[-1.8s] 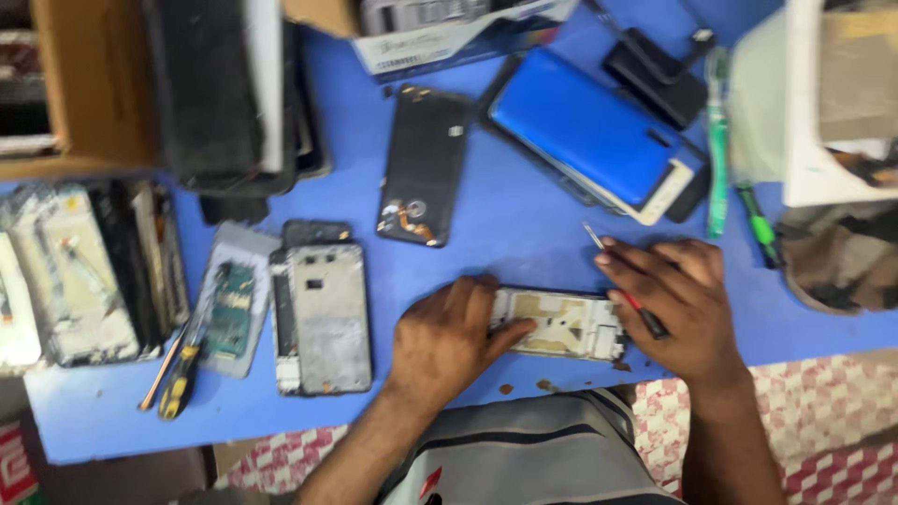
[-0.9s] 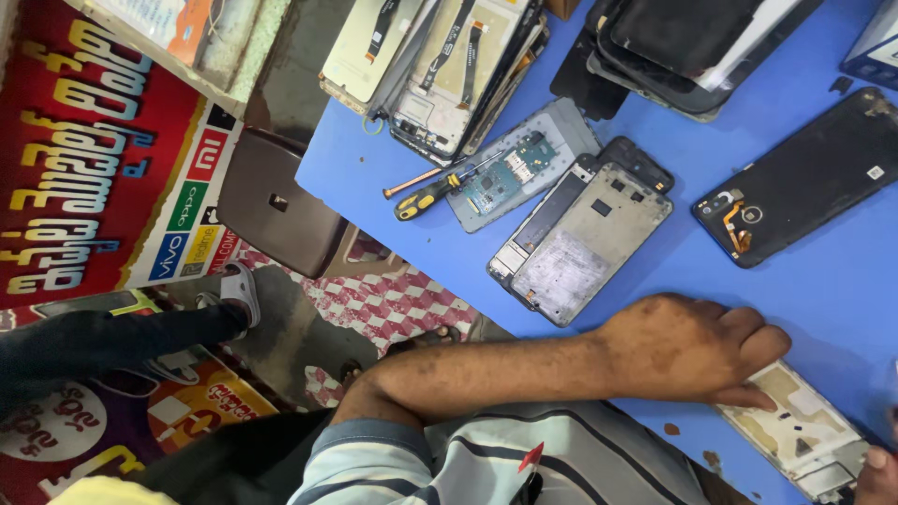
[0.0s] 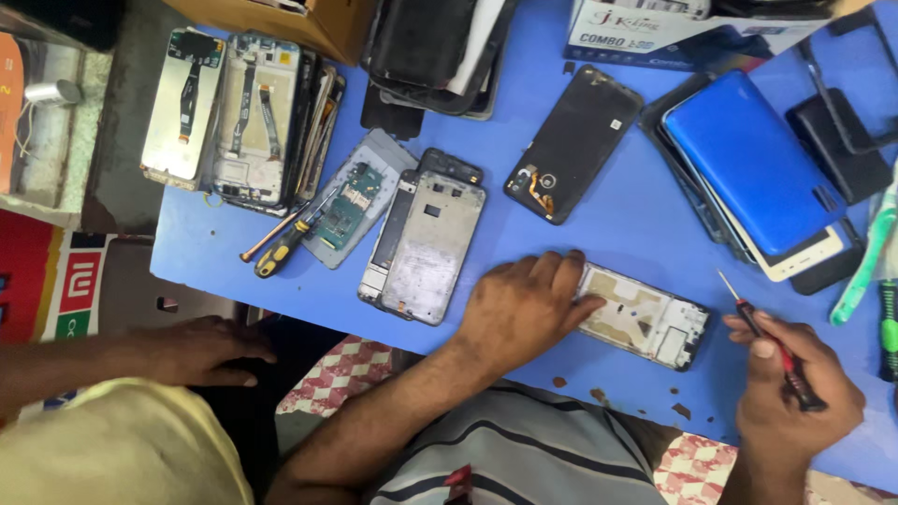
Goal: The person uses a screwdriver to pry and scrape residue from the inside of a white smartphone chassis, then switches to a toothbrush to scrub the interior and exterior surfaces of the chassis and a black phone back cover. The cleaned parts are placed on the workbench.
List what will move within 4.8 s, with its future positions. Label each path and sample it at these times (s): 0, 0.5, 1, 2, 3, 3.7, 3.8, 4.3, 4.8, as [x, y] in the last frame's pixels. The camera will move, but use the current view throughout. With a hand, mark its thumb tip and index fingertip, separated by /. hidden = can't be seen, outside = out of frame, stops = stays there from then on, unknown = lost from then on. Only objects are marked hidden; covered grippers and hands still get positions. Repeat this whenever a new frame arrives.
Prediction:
white smartphone chassis: [631, 313] [625, 317] [624, 315] [635, 307] [640, 307] [648, 308] stops
red and black screwdriver: [776, 349] [746, 345] [750, 341] [761, 378] [757, 366] [739, 340] [732, 337] [723, 340] [747, 336]
left hand: [597, 306]/[573, 260] [583, 330]/[570, 265] [581, 328]/[572, 264] [574, 340]/[592, 257] [580, 339]/[587, 271] [591, 329]/[600, 266] [593, 332]/[603, 269] [596, 333]/[604, 276] [593, 324]/[606, 269]
right hand: [757, 330]/[757, 318] [725, 333]/[733, 321] [730, 328]/[735, 318] [739, 364]/[736, 348] [820, 414]/[739, 340] [709, 314]/[734, 299] [701, 312]/[730, 295] [693, 316]/[722, 295] [719, 308]/[750, 288]

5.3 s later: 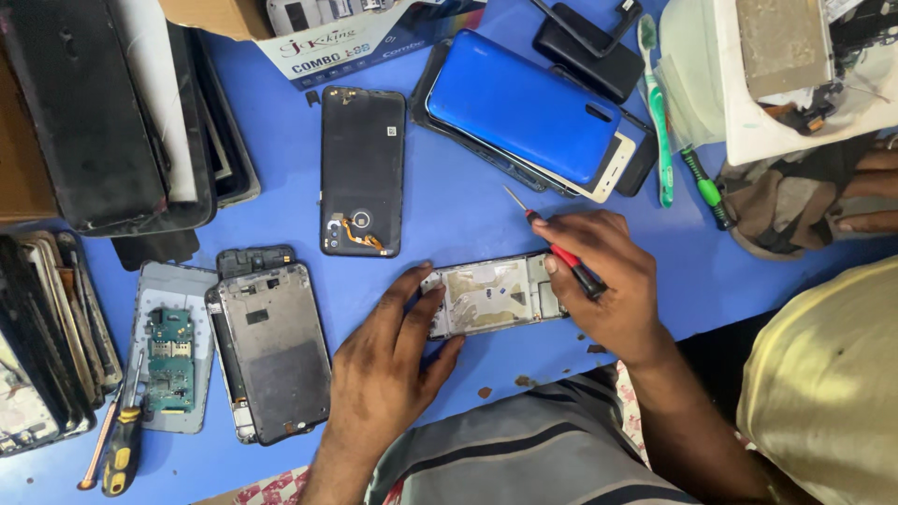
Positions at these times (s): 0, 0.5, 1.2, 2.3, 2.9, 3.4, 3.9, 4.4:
red and black screwdriver: [558, 248] [544, 224] [538, 216] stops
green and white toothbrush: [657, 112] [657, 112] [646, 113] [526, 284] [508, 309] [518, 301] [536, 304] [498, 321]
left hand: [457, 336]/[433, 289] [458, 340]/[433, 292] [459, 338]/[433, 291] [460, 341]/[412, 270] [462, 343]/[442, 288] [462, 343]/[432, 288] [461, 343]/[424, 284] [458, 342]/[423, 286]
right hand: [546, 259]/[542, 223] [544, 237]/[550, 223] [652, 195]/[671, 177] [581, 310]/[576, 292] [529, 341]/[501, 303] [550, 346]/[513, 303] [563, 352]/[516, 304] [538, 356]/[496, 320]

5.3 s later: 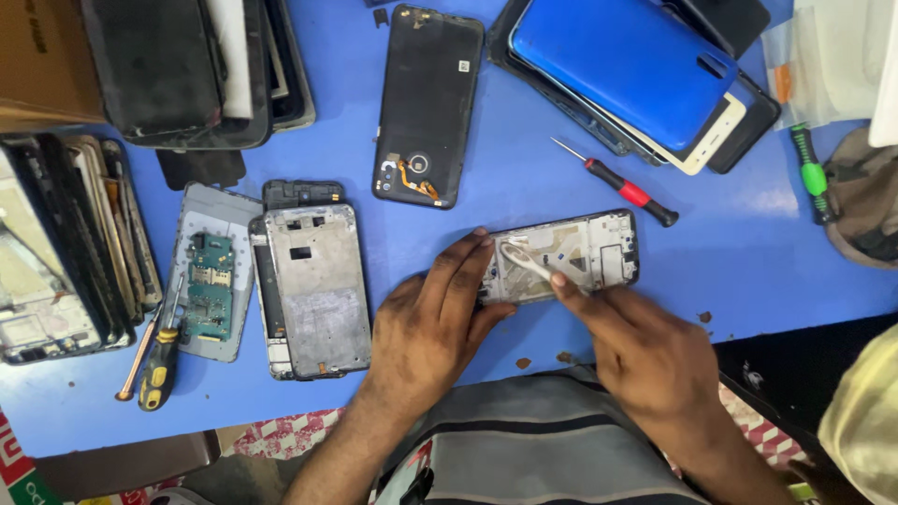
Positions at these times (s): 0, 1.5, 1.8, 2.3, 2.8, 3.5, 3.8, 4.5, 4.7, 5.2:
white smartphone chassis: [557, 258] [550, 262] [555, 262] [557, 266] [551, 256] [533, 251] [521, 244] [524, 253] [528, 255] [520, 255]
green and white toothbrush: [557, 278] [566, 275] [630, 274] [568, 327] [629, 261] [561, 319] [553, 323] [580, 273] [567, 285] [582, 267]
left hand: [512, 311]/[485, 244] [506, 315]/[477, 246] [512, 315]/[483, 247] [509, 310]/[500, 266] [495, 303]/[493, 298] [479, 303]/[469, 277] [468, 306]/[455, 278] [479, 311]/[473, 270] [481, 309]/[474, 271] [463, 311]/[469, 272]
right hand: [606, 326]/[567, 279] [595, 309]/[572, 290] [666, 314]/[637, 270] [584, 346]/[573, 326] [633, 280]/[626, 265] [574, 323]/[570, 316] [569, 318]/[591, 324] [590, 303]/[572, 284] [584, 298]/[565, 281] [577, 285]/[577, 277]

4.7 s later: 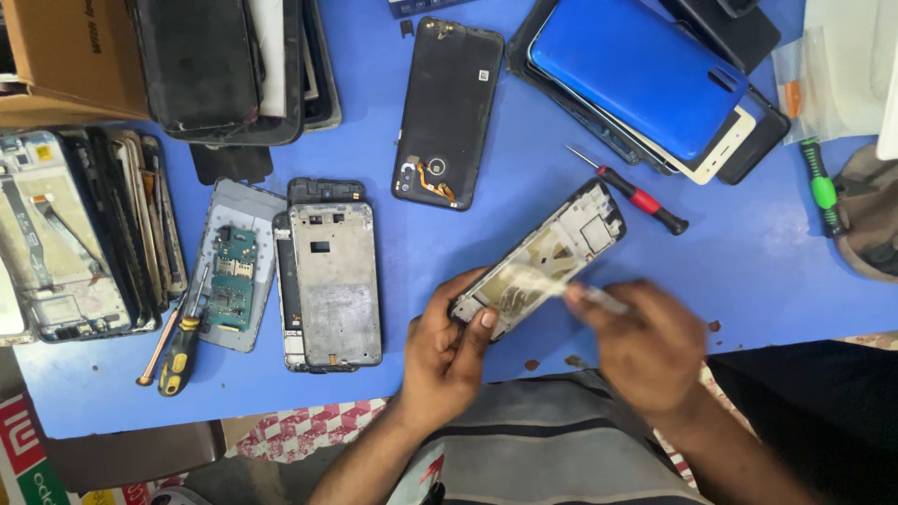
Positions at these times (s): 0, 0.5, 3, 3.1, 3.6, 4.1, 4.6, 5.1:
green and white toothbrush: [575, 290] [590, 274] hidden hidden [702, 236] [694, 256] [639, 278] [643, 297]
right hand: [591, 304]/[573, 286] [585, 292]/[585, 283] [694, 267]/[699, 241] [691, 268]/[697, 241] [683, 271]/[693, 250] [684, 272]/[692, 265] [664, 275]/[663, 267] [661, 292]/[668, 292]

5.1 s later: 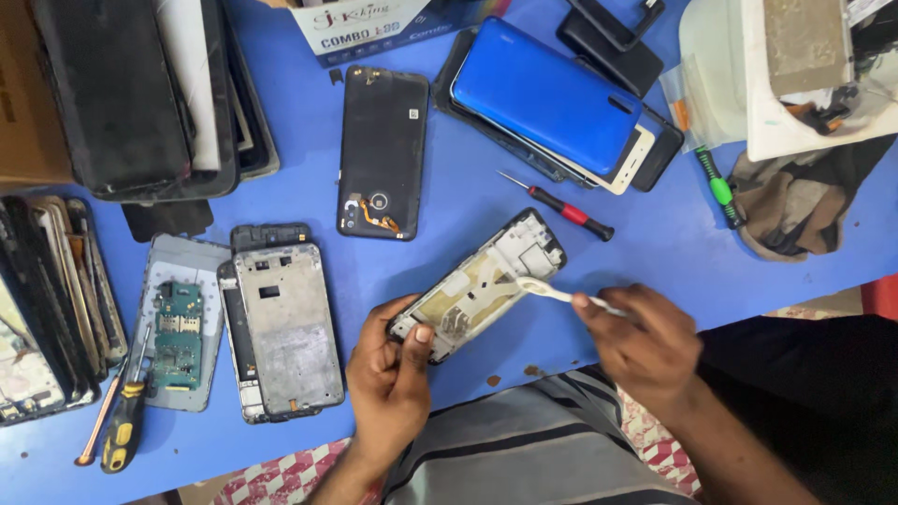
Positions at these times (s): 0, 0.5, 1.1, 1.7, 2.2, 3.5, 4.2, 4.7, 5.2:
white smartphone chassis: [478, 286] [480, 278] [488, 271] [483, 267] [442, 276] [396, 297] [445, 308] [452, 300] [484, 306]
green and white toothbrush: [579, 300] [553, 321] [546, 317] [535, 287] [507, 328] [519, 320] [540, 310] [546, 322] [535, 335]
left hand: [426, 328]/[421, 301] [426, 326]/[420, 297] [439, 327]/[434, 298] [454, 343]/[442, 297] [432, 322]/[444, 289] [420, 325]/[404, 279] [440, 354]/[441, 333] [450, 339]/[457, 312] [475, 347]/[479, 324]
right hand: [594, 294]/[599, 293] [580, 305]/[596, 317] [536, 315]/[541, 316] [538, 302]/[536, 299] [519, 326]/[532, 332] [527, 322]/[528, 320] [545, 326]/[549, 316] [548, 328]/[555, 322] [543, 329]/[556, 324]

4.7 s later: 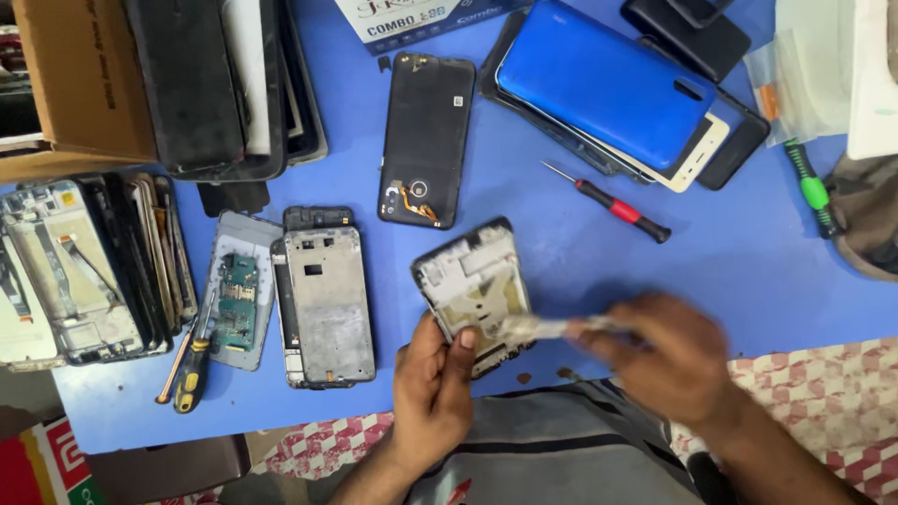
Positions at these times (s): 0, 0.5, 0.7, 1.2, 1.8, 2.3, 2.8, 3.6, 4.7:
white smartphone chassis: [477, 295] [510, 304] [509, 301] [462, 290] [450, 299] [446, 294] [445, 284] [453, 283] [447, 289]
green and white toothbrush: [572, 327] [560, 338] [556, 340] [547, 349] [550, 353] [546, 348] [568, 313] stops
left hand: [472, 333]/[482, 307] [495, 344]/[504, 321] [495, 346]/[503, 321] [465, 324]/[451, 298] [457, 328]/[438, 301] [449, 323]/[427, 297] [452, 313]/[442, 304] [463, 314]/[451, 316] [454, 317]/[443, 310]
right hand: [574, 332]/[581, 328] [570, 333]/[584, 330] [574, 330]/[572, 325] [568, 342]/[570, 338] [578, 340]/[592, 337] [575, 341]/[588, 338] [599, 330]/[572, 311] [600, 336]/[572, 317] [603, 338]/[567, 319]

